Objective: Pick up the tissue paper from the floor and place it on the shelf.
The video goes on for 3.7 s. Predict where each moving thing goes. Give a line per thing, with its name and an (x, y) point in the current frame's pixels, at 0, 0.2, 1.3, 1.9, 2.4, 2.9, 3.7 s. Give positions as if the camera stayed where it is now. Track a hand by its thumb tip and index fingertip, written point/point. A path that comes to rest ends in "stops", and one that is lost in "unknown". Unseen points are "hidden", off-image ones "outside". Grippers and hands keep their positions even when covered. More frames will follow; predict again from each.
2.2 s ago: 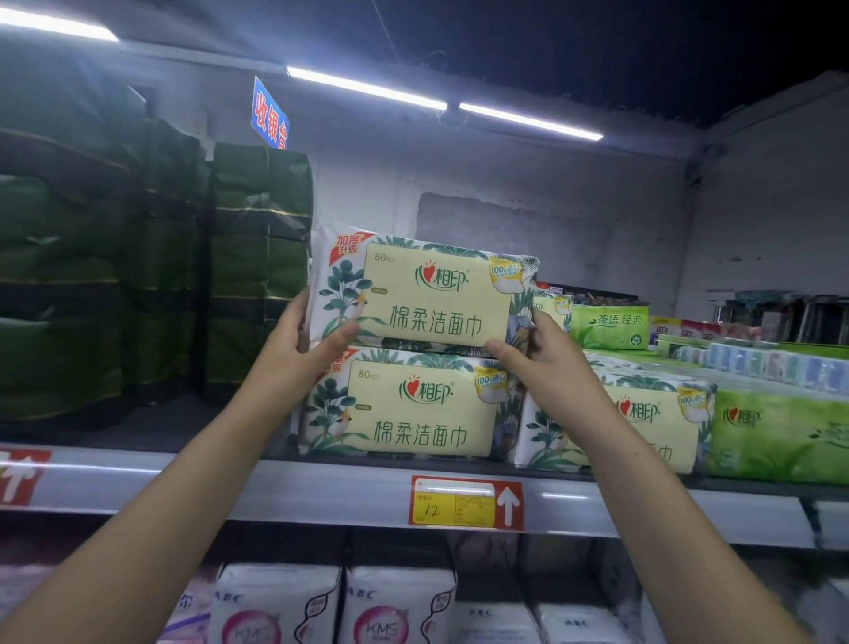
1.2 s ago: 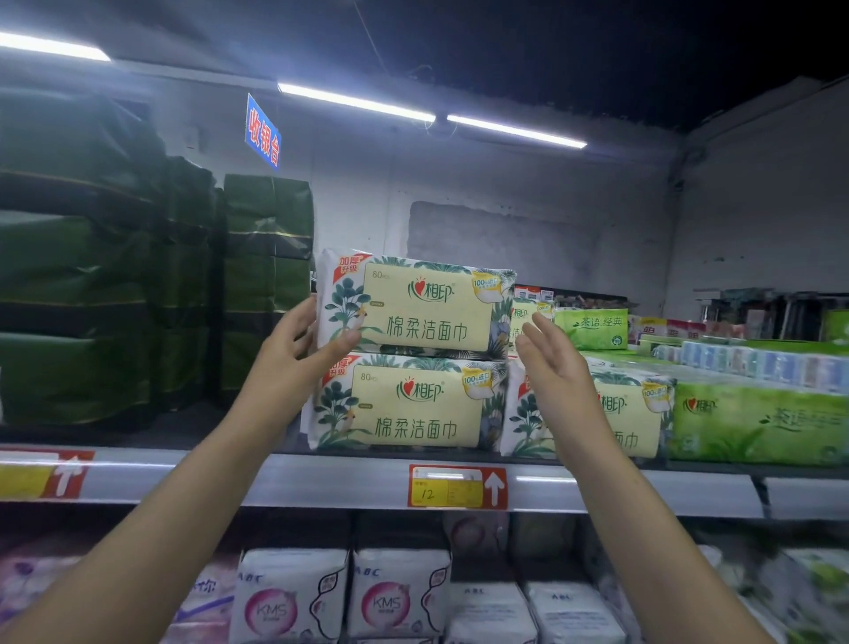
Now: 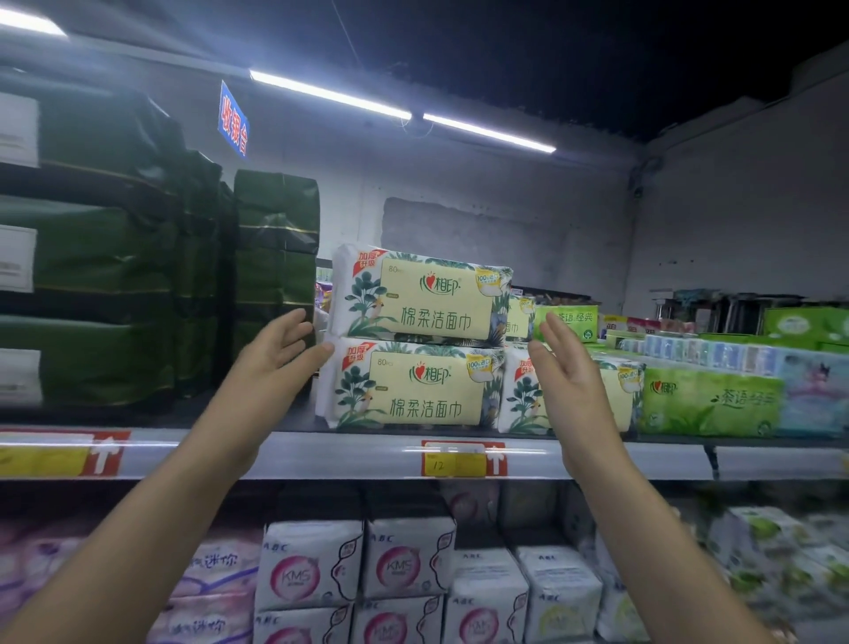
left hand: (332, 336)/(309, 297) (306, 341)/(282, 294) outside outside outside outside outside
right hand: (533, 336)/(548, 301) (520, 338)/(532, 302) (345, 359)/(363, 312) (307, 495)/(324, 441) outside/(264, 595) outside outside

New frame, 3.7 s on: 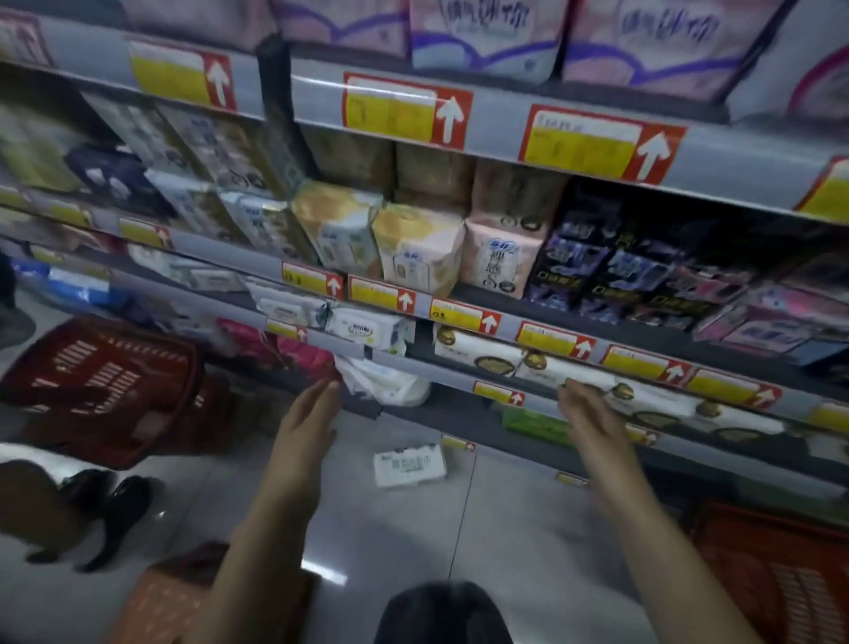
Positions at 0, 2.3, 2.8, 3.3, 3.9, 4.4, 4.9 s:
leaf-patterned tissue pack: (409, 466) hidden hidden (417, 477) (434, 487) (459, 504) (495, 494)

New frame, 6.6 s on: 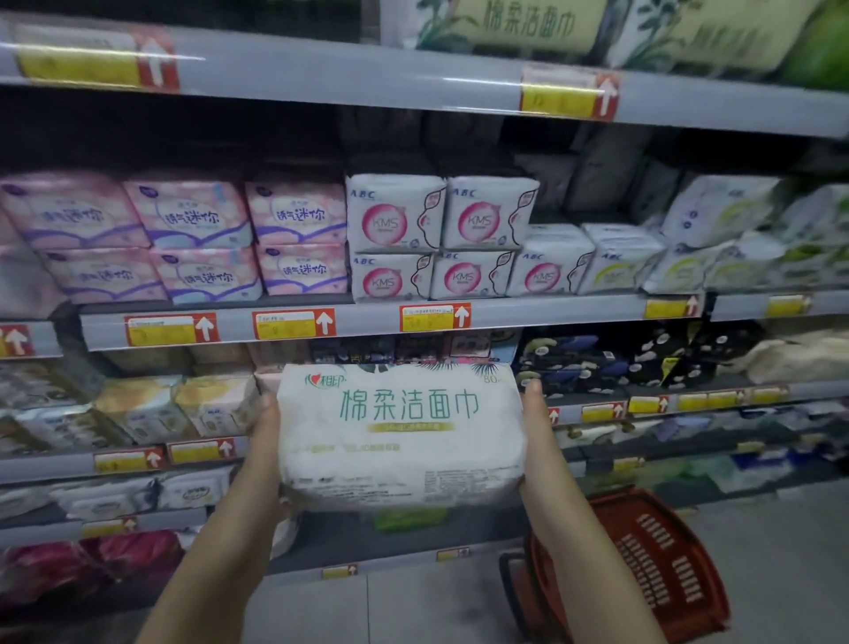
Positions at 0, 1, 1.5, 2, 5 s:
leaf-patterned tissue pack: (401, 432) (702, 354) (762, 286) (780, 256) outside
left hand: (265, 364)/(297, 402) (746, 352)/(629, 328) (799, 295)/(636, 258) (829, 271)/(704, 173) outside/(746, 98)
right hand: (525, 379)/(476, 383) (795, 302)/(738, 300) outside/(807, 246) outside/(789, 224) outside

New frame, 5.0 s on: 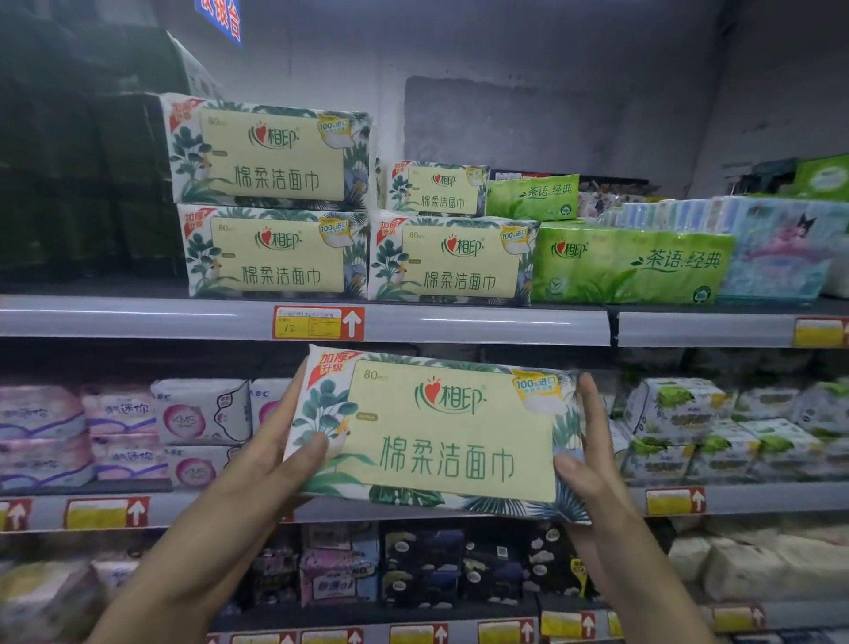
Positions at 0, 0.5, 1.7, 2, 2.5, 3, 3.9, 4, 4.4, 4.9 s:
leaf-patterned tissue pack: (438, 432) (438, 399) (542, 331) (518, 322) (482, 254) (486, 201) (485, 126) (477, 124) (465, 131) (461, 157)
left hand: (301, 507)/(306, 362) (355, 451)/(345, 353) (454, 371)/(418, 299) (429, 347)/(399, 304) (389, 275)/(379, 242) (393, 221)/(395, 188) (425, 141)/(410, 140) (402, 146)/(404, 137) (401, 147)/(406, 138) (399, 167)/(399, 147)
right hand: (585, 505)/(591, 363) (580, 456)/(548, 368) (731, 370)/(701, 285) (680, 345)/(649, 251) (591, 264)/(634, 223) (592, 225)/(604, 179) (584, 129)/(568, 107) (567, 125)/(551, 105) (541, 149)/(541, 133) (522, 165)/(517, 146)

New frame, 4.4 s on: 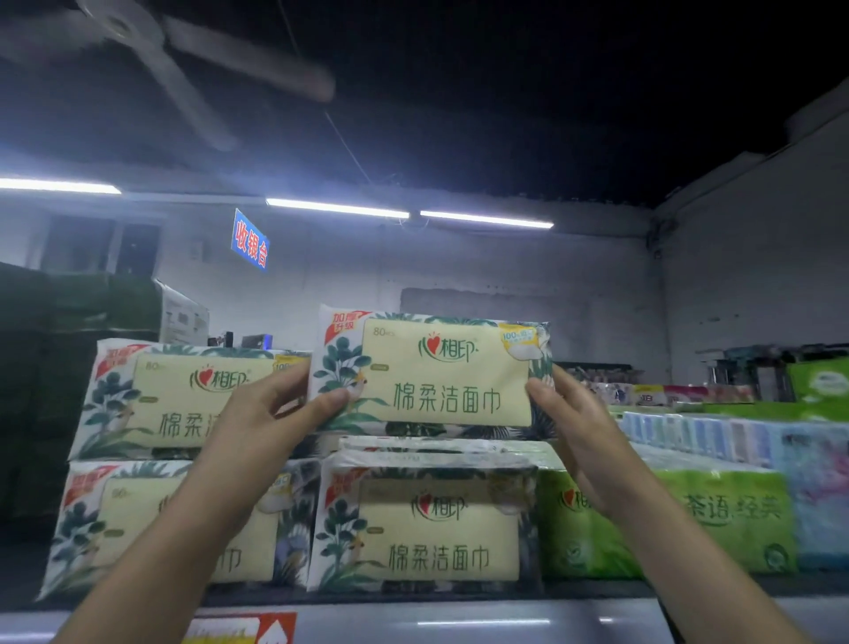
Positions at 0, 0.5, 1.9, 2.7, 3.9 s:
leaf-patterned tissue pack: (431, 373) (431, 394) (426, 406) stops
left hand: (353, 397)/(361, 384) (357, 410)/(357, 389) (360, 432)/(328, 385) (358, 432)/(326, 385) (367, 427)/(328, 387)
right hand: (523, 387)/(520, 371) (503, 403)/(496, 377) (492, 409)/(500, 380) (502, 404)/(525, 359) (501, 422)/(522, 371)

